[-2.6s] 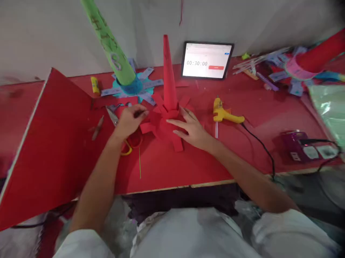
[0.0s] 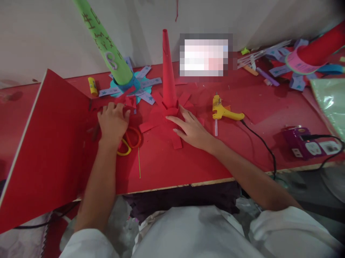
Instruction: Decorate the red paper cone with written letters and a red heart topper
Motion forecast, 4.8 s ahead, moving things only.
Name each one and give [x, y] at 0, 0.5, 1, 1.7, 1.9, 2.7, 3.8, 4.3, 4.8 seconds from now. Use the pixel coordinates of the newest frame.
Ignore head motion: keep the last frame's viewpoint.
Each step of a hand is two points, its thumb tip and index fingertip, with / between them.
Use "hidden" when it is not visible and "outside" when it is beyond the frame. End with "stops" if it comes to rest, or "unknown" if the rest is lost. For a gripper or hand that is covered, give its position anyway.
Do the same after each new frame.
red paper cone with tabbed base: [170, 94] [169, 94] [169, 95] [169, 95] [169, 95] [169, 94] [176, 87] stops
bunch of red paper scraps: [115, 104] [116, 107] [83, 88] [123, 104] [123, 103] [125, 101] [185, 127] [191, 143] [191, 144]
left hand: [127, 112]/[124, 109] [127, 115]/[120, 118] [73, 89]/[80, 90] [126, 110]/[123, 97] [125, 102]/[123, 96] [130, 101]/[118, 98] [170, 129]/[176, 109] [187, 136]/[189, 134] [187, 131]/[197, 118]

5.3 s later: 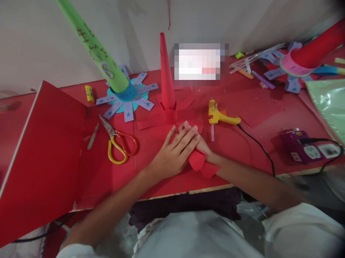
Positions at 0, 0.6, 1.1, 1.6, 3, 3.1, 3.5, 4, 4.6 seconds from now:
red paper cone with tabbed base: [168, 96] [168, 96] [168, 96] [168, 96] [168, 96] [168, 96] [168, 96] [171, 100] [163, 125]
bunch of red paper scraps: [198, 160] [187, 145] [187, 146] [185, 148] hidden hidden [96, 86] stops
left hand: [186, 151]/[198, 136] [200, 168]/[205, 167] [204, 181]/[210, 177] [201, 177]/[207, 173] unknown
right hand: [168, 139]/[167, 126] [184, 119]/[184, 140] unknown

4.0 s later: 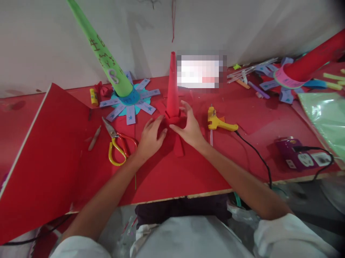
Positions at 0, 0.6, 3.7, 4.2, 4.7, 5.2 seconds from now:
red paper cone with tabbed base: [172, 106] [165, 129] [183, 128] [189, 122] [190, 118] [191, 119]
left hand: [165, 129]/[165, 116] [149, 119]/[146, 110] [147, 125]/[144, 107] [165, 138]/[163, 128] [143, 115]/[141, 117] [116, 109]/[113, 108]
right hand: [170, 122]/[178, 101] [169, 133]/[163, 117] [194, 122]/[175, 114] [204, 113]/[188, 111] [208, 107]/[195, 104] [208, 109]/[194, 106]

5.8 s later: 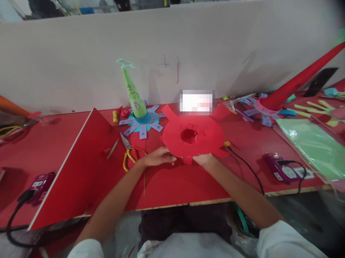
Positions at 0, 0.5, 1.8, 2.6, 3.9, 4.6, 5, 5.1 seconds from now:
red paper cone with tabbed base: [191, 135] [192, 133] [189, 134] [198, 123] [170, 134] [169, 131] [172, 131] [172, 130]
left hand: [177, 160]/[177, 160] [170, 142]/[168, 147] [171, 146]/[173, 145] [145, 127]/[151, 125] [168, 141]/[166, 130] [176, 147]/[172, 136] [175, 141]/[168, 140] [178, 150]/[172, 138]
right hand: [201, 129]/[192, 128] [200, 130]/[196, 127] [197, 132]/[192, 131] [195, 133]/[201, 119] [175, 147]/[175, 137] [181, 148]/[173, 142] [129, 152]/[126, 155] [122, 146]/[118, 149]

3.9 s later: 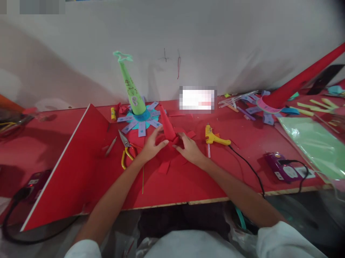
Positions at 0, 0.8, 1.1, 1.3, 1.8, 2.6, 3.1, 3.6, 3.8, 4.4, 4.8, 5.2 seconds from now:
red paper cone with tabbed base: [169, 132] [168, 129] [171, 129] [172, 128] [174, 128] [172, 129] [173, 121] stops
white marker pen: [111, 146] [111, 146] [111, 146] [111, 146] [103, 152] [185, 166] [192, 139] [194, 138] [189, 140] stops
left hand: [167, 139]/[165, 128] [175, 145]/[171, 134] [174, 139]/[167, 138] [177, 148]/[171, 135] [179, 147]/[173, 131] [179, 135]/[172, 127] [179, 134]/[171, 121] [174, 140]/[173, 124] stops
right hand: [174, 145]/[174, 135] [180, 147]/[172, 140] [127, 150]/[124, 153] [120, 144]/[116, 147] [113, 147]/[114, 152] [176, 168]/[170, 164] [187, 140]/[183, 139] [187, 137]/[183, 136] [183, 139]/[183, 139] [180, 140]/[182, 142] [183, 142]/[184, 144] [181, 141]/[181, 142]

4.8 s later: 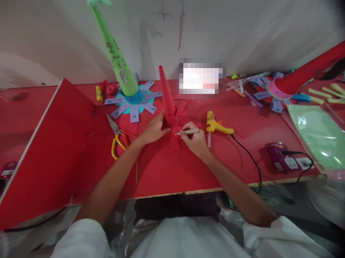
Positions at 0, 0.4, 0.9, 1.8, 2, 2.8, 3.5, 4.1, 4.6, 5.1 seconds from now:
white marker pen: [188, 132] [186, 129] [189, 130] [187, 133] [187, 134] [184, 136] [184, 135] [190, 133] [195, 134] [186, 136]
left hand: [170, 130]/[170, 110] [169, 130]/[170, 110] [170, 130]/[171, 110] [170, 130]/[171, 109] [171, 131]/[171, 110] [171, 130]/[171, 108] [171, 131]/[171, 109] [167, 123]/[162, 109] [174, 144]/[173, 137] [175, 147]/[173, 138]
right hand: [180, 131]/[182, 133] [178, 129]/[179, 130] [182, 130]/[181, 132] [181, 133]/[182, 136] [181, 134]/[182, 137] [178, 134]/[179, 139] [178, 134]/[178, 139] [184, 132]/[184, 137] [187, 132]/[186, 134] [177, 137]/[180, 140]

